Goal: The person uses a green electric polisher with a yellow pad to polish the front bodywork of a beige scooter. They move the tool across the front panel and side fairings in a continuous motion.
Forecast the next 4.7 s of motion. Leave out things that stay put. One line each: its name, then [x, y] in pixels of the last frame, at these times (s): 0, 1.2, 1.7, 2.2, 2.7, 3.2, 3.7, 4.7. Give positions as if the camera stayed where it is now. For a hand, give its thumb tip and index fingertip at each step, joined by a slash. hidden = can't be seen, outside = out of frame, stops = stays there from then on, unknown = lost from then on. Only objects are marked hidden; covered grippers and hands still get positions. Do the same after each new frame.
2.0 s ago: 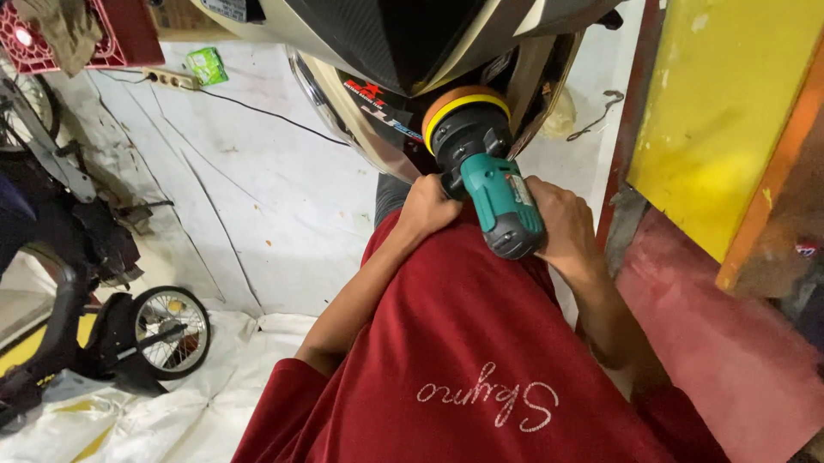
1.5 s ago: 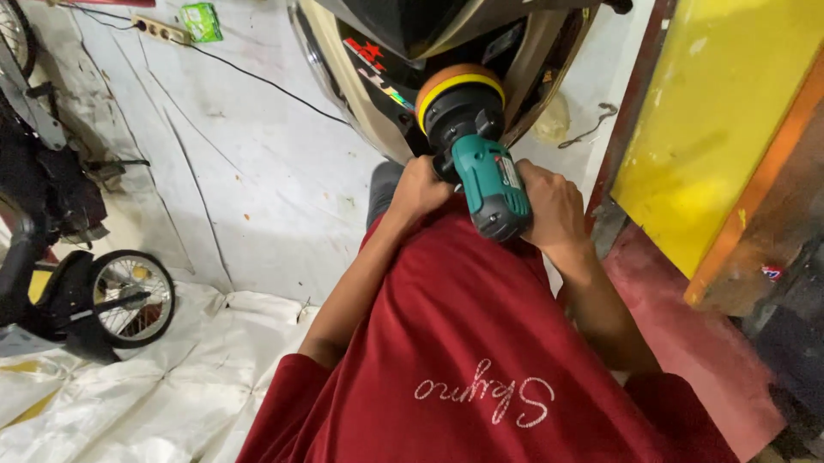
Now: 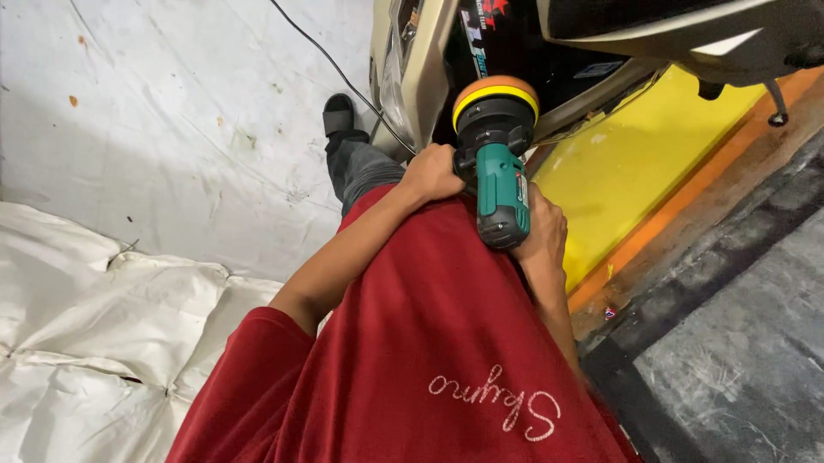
green electric polisher with yellow pad: [497, 159] [482, 165] [479, 169] [475, 170] [470, 172] [468, 176] stops
left hand: [458, 177]/[454, 169] [446, 183]/[444, 173] [441, 184]/[440, 172] [438, 186]/[435, 175] [441, 188]/[441, 179] [441, 189]/[438, 182] [438, 193]/[437, 187] [437, 200]/[440, 193]
right hand: [503, 206]/[518, 199] [496, 219]/[506, 200] [488, 218]/[500, 201] [484, 219]/[494, 206] [477, 214]/[488, 208] [466, 219]/[482, 210] [460, 217]/[479, 209] [456, 224]/[478, 214]

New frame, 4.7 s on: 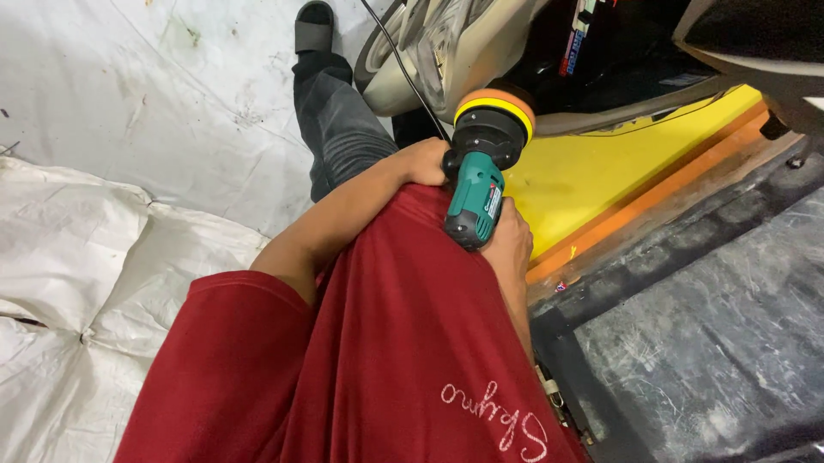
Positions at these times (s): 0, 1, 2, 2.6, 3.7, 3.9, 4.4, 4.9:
green electric polisher with yellow pad: [482, 166] [484, 165] [485, 161] [487, 157] [483, 150] [480, 149] [486, 148] [488, 145]
left hand: [445, 181]/[447, 173] [445, 178]/[444, 171] [452, 173]/[445, 166] [444, 166]/[442, 157] [447, 161]/[442, 150] [441, 159]/[438, 147] [453, 158]/[457, 137] [453, 159]/[459, 140]
right hand: [473, 218]/[496, 209] [474, 214]/[494, 206] [477, 214]/[496, 204] [482, 215]/[501, 203] [481, 217]/[499, 188] [479, 216]/[499, 189] [479, 216]/[506, 188] [484, 221]/[514, 184]

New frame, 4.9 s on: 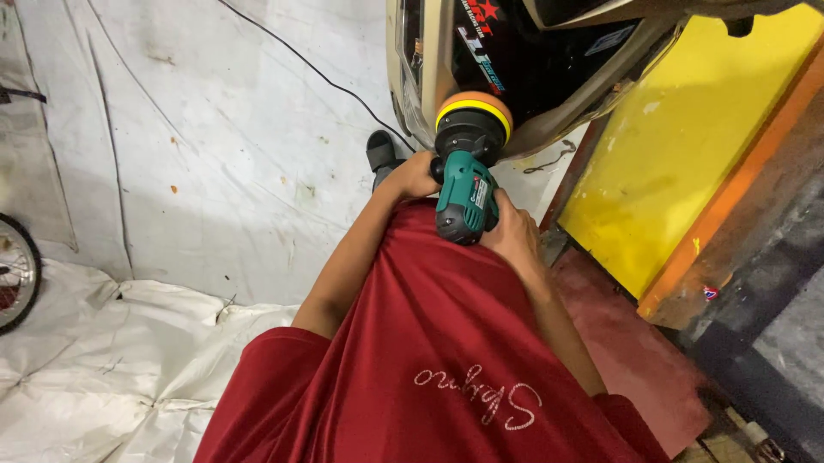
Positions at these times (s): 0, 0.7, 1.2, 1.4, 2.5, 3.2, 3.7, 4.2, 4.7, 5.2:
right hand: [476, 228]/[494, 188] [474, 227]/[493, 196] [476, 230]/[496, 196] [479, 228]/[496, 196] [509, 219]/[513, 185] [501, 222]/[505, 189] [492, 220]/[502, 189] [490, 225]/[504, 188] [488, 226]/[505, 196] [491, 229]/[506, 196]

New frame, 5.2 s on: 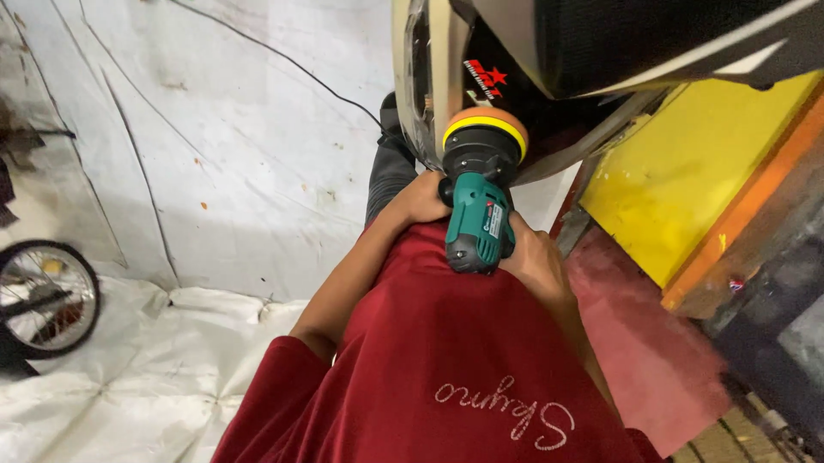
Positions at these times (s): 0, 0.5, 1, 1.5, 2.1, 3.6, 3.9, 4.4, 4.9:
green electric polisher with yellow pad: [479, 186] [495, 184] [500, 185] [497, 186] [497, 186] [492, 180] [486, 180] [481, 180] [476, 178]
left hand: [460, 207]/[467, 187] [463, 206]/[462, 198] [467, 206]/[464, 197] [465, 204]/[462, 197] [459, 203]/[457, 194] [456, 201]/[451, 191] [451, 202]/[451, 195] [446, 205]/[445, 198] [442, 205]/[441, 198]
right hand: [492, 256]/[507, 221] [505, 247]/[517, 212] [505, 244]/[516, 209] [498, 244]/[514, 208] [480, 243]/[500, 216] [482, 251]/[495, 218] [482, 250]/[491, 215] [478, 250]/[486, 211] [467, 246]/[478, 213]

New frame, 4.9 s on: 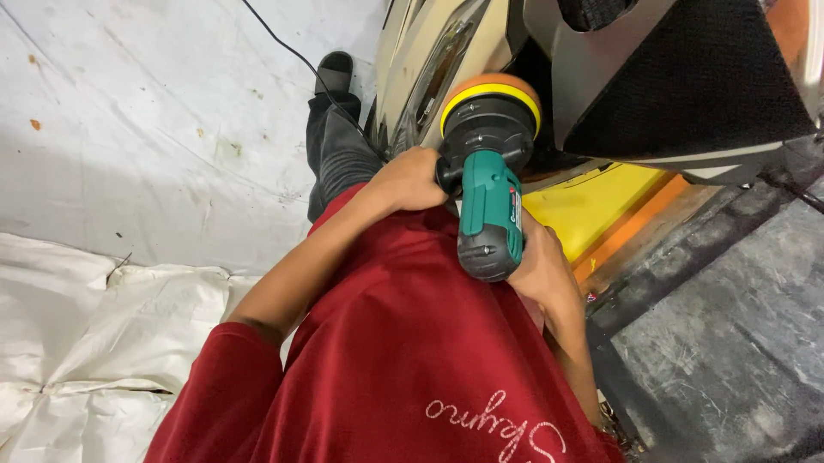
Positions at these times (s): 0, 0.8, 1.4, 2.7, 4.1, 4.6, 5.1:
green electric polisher with yellow pad: [488, 172] [474, 161] [473, 157] [474, 164] [462, 172] [452, 169] [451, 170]
left hand: [437, 192]/[433, 183] [435, 184]/[430, 174] [432, 180]/[434, 169] [432, 180]/[431, 167] [451, 193]/[451, 165] [436, 187]/[432, 165] [435, 186]/[428, 164]
right hand: [480, 246]/[492, 211] [485, 242]/[494, 205] [485, 239]/[497, 205] [474, 238]/[490, 202] [458, 247]/[472, 215] stops

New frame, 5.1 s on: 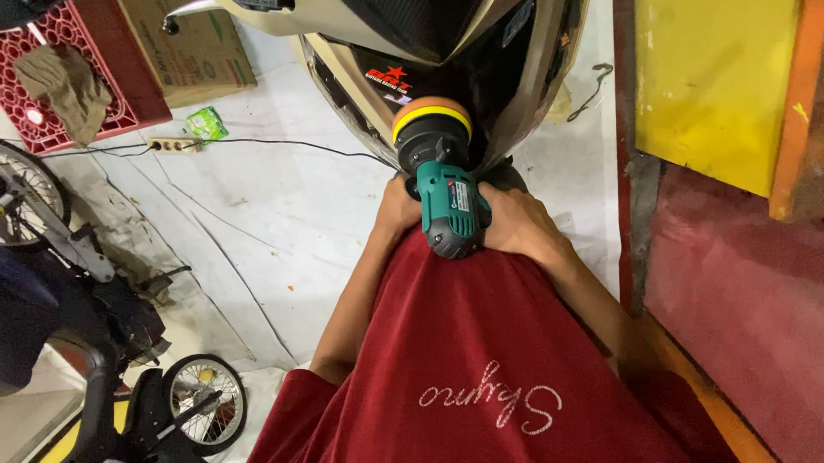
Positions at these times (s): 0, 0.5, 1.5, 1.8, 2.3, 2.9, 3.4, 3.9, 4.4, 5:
green electric polisher with yellow pad: [440, 175] [452, 179] [457, 186] [461, 185] [461, 185] [458, 187] [457, 189] stops
left hand: [443, 193]/[434, 180] [452, 196]/[441, 187] [442, 208]/[425, 201] [445, 202]/[427, 197] [442, 203]/[432, 197] [443, 209]/[429, 191] [449, 214]/[430, 194] [448, 215]/[435, 194] [446, 218]/[434, 201] [443, 217]/[429, 204]
right hand: [478, 231]/[480, 196] [490, 233]/[491, 199] [484, 236]/[485, 213] [487, 231]/[487, 215] [491, 231]/[488, 211] [489, 233]/[489, 210] [488, 233]/[487, 215] stops

